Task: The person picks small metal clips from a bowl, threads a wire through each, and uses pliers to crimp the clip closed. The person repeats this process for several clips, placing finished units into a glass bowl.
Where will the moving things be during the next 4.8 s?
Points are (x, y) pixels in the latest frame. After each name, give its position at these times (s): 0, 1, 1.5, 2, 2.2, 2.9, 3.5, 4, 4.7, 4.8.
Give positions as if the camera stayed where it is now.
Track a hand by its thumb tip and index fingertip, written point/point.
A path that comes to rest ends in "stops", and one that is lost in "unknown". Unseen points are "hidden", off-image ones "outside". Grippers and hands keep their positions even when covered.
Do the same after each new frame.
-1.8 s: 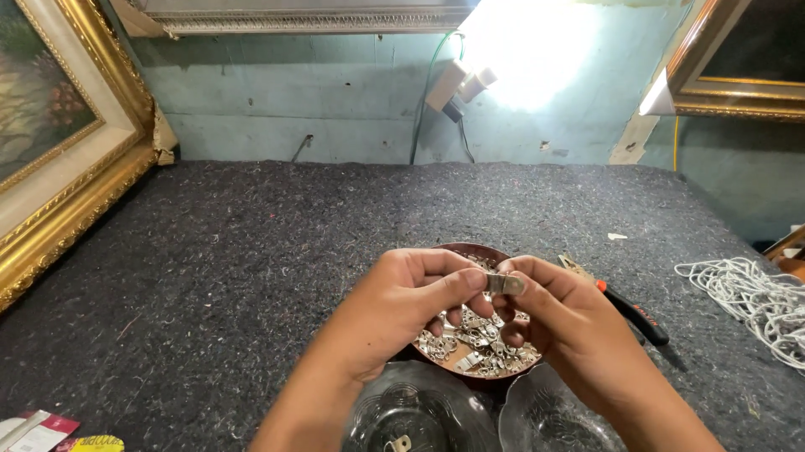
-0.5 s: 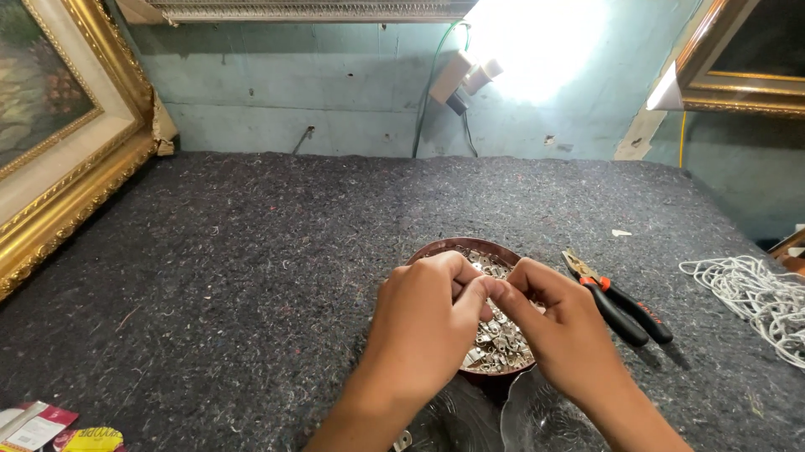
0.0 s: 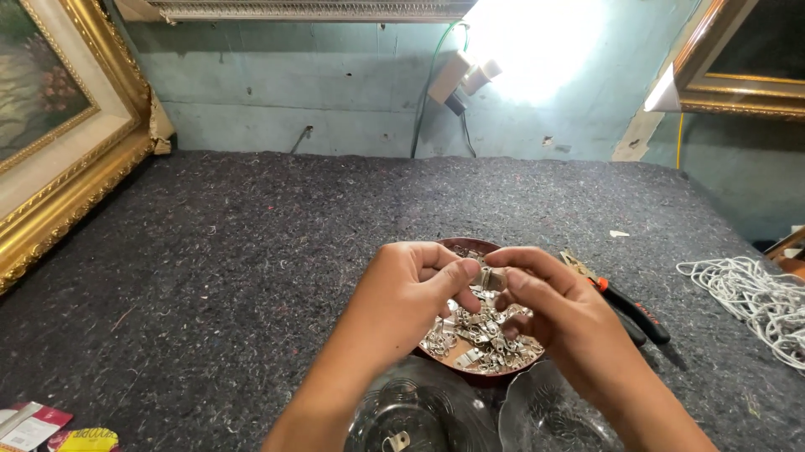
small metal hanger clip: (488, 275) (512, 281) (517, 285) (512, 283) (502, 283) (500, 270) (525, 281) (513, 261) (504, 264) (502, 260)
left hand: (481, 263)/(480, 300) (511, 310)/(524, 270) (513, 303)/(519, 279) (511, 291)/(510, 287) (510, 299)/(502, 282) (504, 285)/(500, 268) (516, 289)/(517, 278) (520, 286)/(524, 288) (497, 270)/(498, 273) (499, 269)/(494, 274)
right hand: (509, 277)/(488, 267) (520, 286)/(525, 281) (531, 291)/(579, 294) (528, 294)/(560, 291) (514, 292)/(511, 267) (513, 288)/(516, 270) (535, 260)/(548, 272) (530, 259)/(526, 249) (522, 270)/(511, 256) (516, 277)/(505, 263)

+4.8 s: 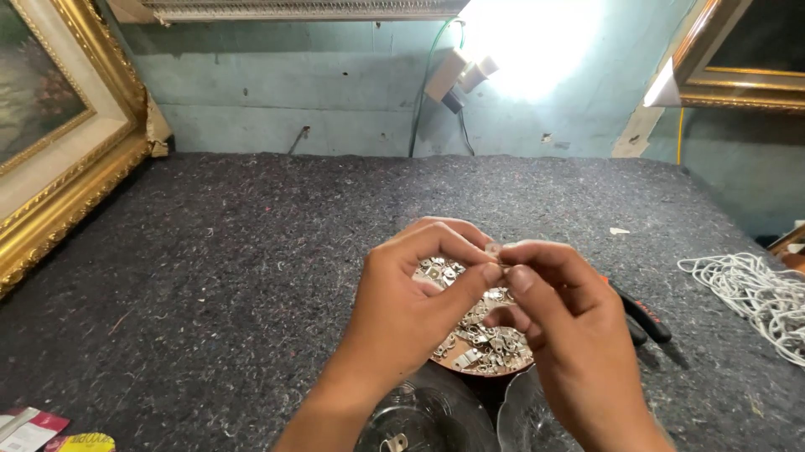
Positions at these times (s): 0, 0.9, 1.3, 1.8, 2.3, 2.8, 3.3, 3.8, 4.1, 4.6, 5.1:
small metal hanger clip: (498, 259) (518, 262) (514, 255) (523, 265) (518, 266) (514, 267) (503, 253) (505, 251) (507, 251) (505, 257) (509, 261)
left hand: (495, 268)/(490, 273) (514, 272)/(467, 255) (509, 259)/(470, 246) (526, 273)/(524, 256) (520, 289)/(531, 289) (510, 274)/(504, 265) (504, 264)/(495, 275) (503, 265)/(484, 246) (505, 265)/(482, 246) (505, 270)/(499, 261) (510, 274)/(509, 269)
right hand: (513, 276)/(502, 261) (531, 266)/(559, 252) (531, 260)/(539, 238) (535, 254)/(536, 243) (529, 257)/(583, 275) (528, 254)/(557, 257) (529, 261)/(545, 254) (517, 261)/(520, 248) (520, 260)/(537, 235) (519, 267)/(543, 255) (521, 268)/(586, 292)

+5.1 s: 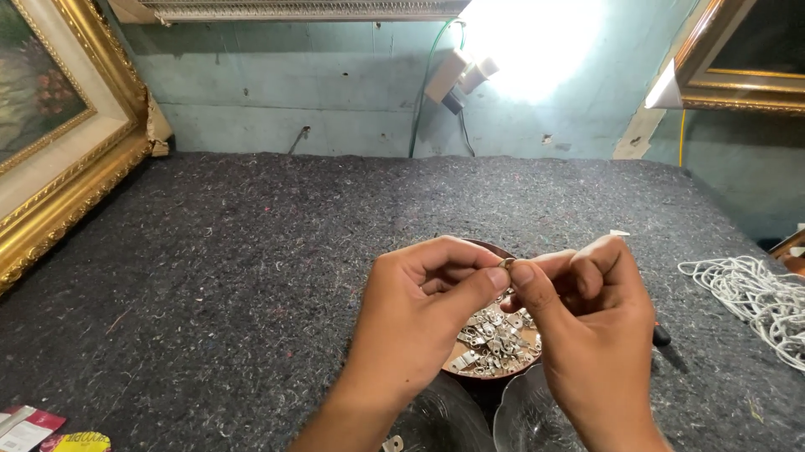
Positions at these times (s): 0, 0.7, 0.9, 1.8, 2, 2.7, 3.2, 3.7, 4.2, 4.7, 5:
small metal hanger clip: (508, 264) (500, 257) (457, 230) (403, 215) (399, 216) (371, 210) (391, 229) (394, 234) (394, 239) (391, 238) (395, 228)
red and black handled pliers: (660, 335) (660, 335) (638, 309) (602, 264) (603, 220) (454, 276) (447, 289) (451, 287) (452, 284) (455, 282) (448, 287)
left hand: (509, 276)/(507, 271) (504, 273)/(497, 267) (465, 246)/(459, 252) (390, 215)/(404, 207) (389, 210)/(397, 221) (361, 196)/(360, 220) (387, 210)/(378, 238) (394, 214)/(382, 238) (389, 216)/(375, 236) (386, 215)/(377, 233) (389, 210)/(383, 231)
right hand: (520, 271)/(585, 295) (517, 258)/(562, 281) (540, 239)/(551, 240) (604, 268)/(611, 301) (613, 230)/(599, 262) (468, 295)/(443, 291) (459, 305)/(443, 317) (453, 302)/(474, 343) (455, 301)/(458, 326) (458, 299)/(481, 332) (450, 306)/(459, 324)

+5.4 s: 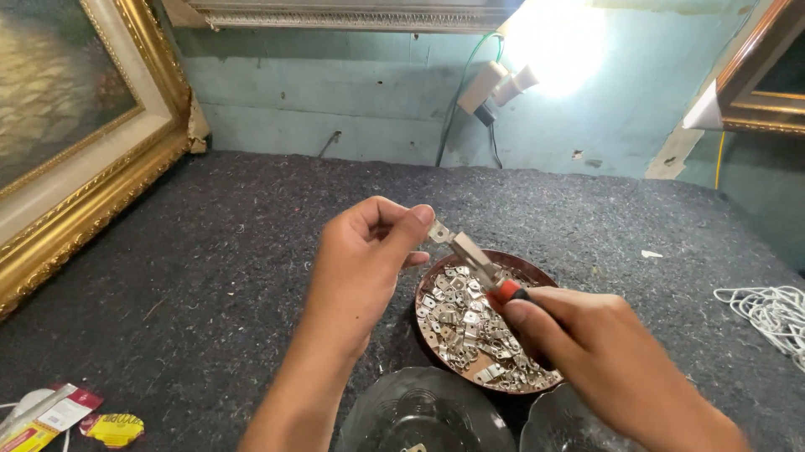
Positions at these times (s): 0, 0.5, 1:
red and black handled pliers: (504, 290) (667, 231) (658, 258)
right hand: (510, 306)/(529, 346) (681, 227)/(661, 254) (667, 262)/(665, 280)

